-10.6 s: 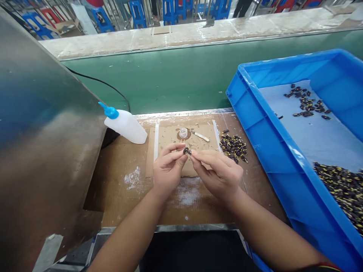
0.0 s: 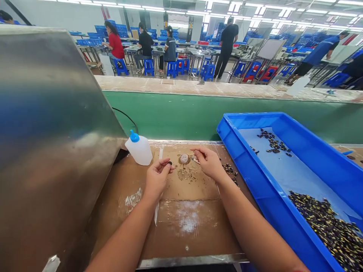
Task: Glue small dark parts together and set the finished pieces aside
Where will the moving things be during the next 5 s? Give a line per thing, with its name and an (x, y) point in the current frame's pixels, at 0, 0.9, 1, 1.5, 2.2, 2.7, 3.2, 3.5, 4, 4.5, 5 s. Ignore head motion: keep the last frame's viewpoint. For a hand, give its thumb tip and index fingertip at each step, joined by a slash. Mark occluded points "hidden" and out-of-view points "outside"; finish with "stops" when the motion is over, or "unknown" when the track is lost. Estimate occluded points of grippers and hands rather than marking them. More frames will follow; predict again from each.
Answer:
small dark shell part: (170, 163) (170, 163) (169, 163) (169, 162) (169, 162) (171, 163) (179, 167) (184, 168) (185, 168) (184, 170) (182, 171)
small black and yellow part: hidden hidden hidden (183, 157) (184, 156) (197, 148) (194, 166) (192, 169) (195, 168) (194, 171) (189, 174)
left hand: (173, 163)/(169, 159) (171, 163)/(169, 160) (171, 162)/(169, 160) (171, 163)/(169, 160) (171, 163)/(169, 159) (173, 163)/(171, 160) (180, 166)/(177, 165) (184, 172)/(185, 167) (184, 173)/(187, 171) (184, 171)/(181, 169) (182, 169)/(180, 170)
right hand: (195, 152)/(190, 151) (189, 155)/(184, 156) (189, 156)/(183, 158) (188, 157)/(183, 160) (189, 154)/(184, 157) (200, 151)/(195, 148) (197, 167)/(196, 166) (194, 170)/(194, 170) (198, 168)/(198, 169) (196, 173)/(195, 172) (193, 182)/(191, 176)

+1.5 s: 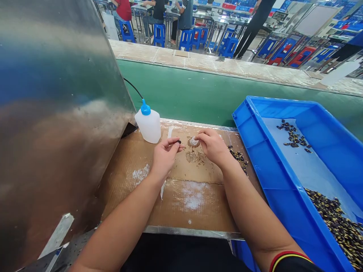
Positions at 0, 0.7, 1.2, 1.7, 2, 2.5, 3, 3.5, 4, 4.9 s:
small dark shell part: (179, 141) (179, 142) (181, 142) (190, 147) (196, 149) (197, 149) (196, 151) (194, 151) (196, 151) (199, 153)
small black and yellow part: (193, 138) (195, 138) (214, 129) (207, 148) (205, 151) (209, 150) (208, 153) (203, 155) stops
left hand: (182, 142)/(179, 139) (181, 142)/(179, 139) (184, 142)/(180, 140) (191, 146)/(187, 145) (195, 153)/(196, 148) (196, 154)/(199, 153) (197, 151)/(192, 150) (195, 150)/(192, 150) (198, 152)/(193, 151) (200, 153)/(197, 152)
right hand: (199, 139)/(193, 141) (201, 136)/(195, 138) (216, 133)/(212, 129) (210, 149)/(208, 149) (208, 151)/(205, 152) (213, 150)/(210, 151) (211, 155)/(208, 154) (205, 163)/(206, 157) (205, 162)/(203, 159) (208, 160)/(203, 158)

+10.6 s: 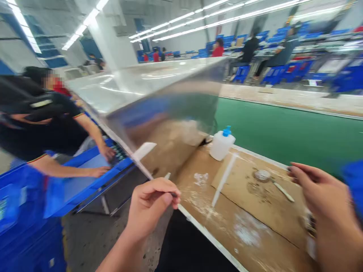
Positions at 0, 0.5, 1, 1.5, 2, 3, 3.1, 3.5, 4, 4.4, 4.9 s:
small dark shell part: (172, 196) (256, 170) (246, 167) (246, 167) (246, 168) (247, 169) (249, 168) (248, 170) (256, 176) (264, 181) (262, 187)
small black and yellow part: (290, 168) (277, 168) (270, 167) (268, 167) (268, 167) (281, 166) (285, 164) (281, 168) (276, 185) (276, 186) (271, 188)
left hand: (171, 194)/(173, 192) (260, 171)/(258, 170) (251, 166)/(245, 166) (249, 167)/(246, 166) (248, 167)/(246, 166) (249, 168)/(247, 165) (251, 169)/(247, 166) (250, 169)/(248, 169) (253, 181)/(262, 182) (256, 183)/(270, 182) (258, 187)/(262, 189)
right hand: (291, 167)/(289, 165) (281, 169)/(277, 167) (275, 168)/(269, 165) (273, 168)/(266, 165) (273, 168)/(268, 165) (286, 169)/(284, 167) (288, 169)/(285, 167) (286, 169)/(286, 170) (280, 184)/(279, 187) (283, 186)/(279, 188) (277, 186)/(273, 188)

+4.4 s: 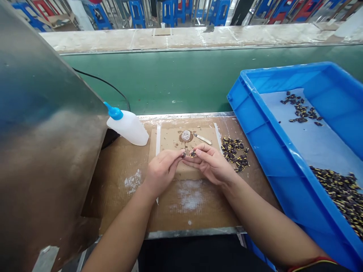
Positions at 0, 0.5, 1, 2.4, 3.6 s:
small black and yellow part: (193, 153) (190, 159) (195, 159) (185, 158) (187, 156)
left hand: (179, 160)/(188, 152) (183, 161)/(186, 160) (184, 160)/(181, 157) (180, 156)/(178, 156) (183, 159)/(181, 158)
right hand: (196, 152)/(197, 152) (193, 156)/(192, 156) (198, 155)/(197, 154) (191, 164)/(189, 162) (193, 163)/(188, 161)

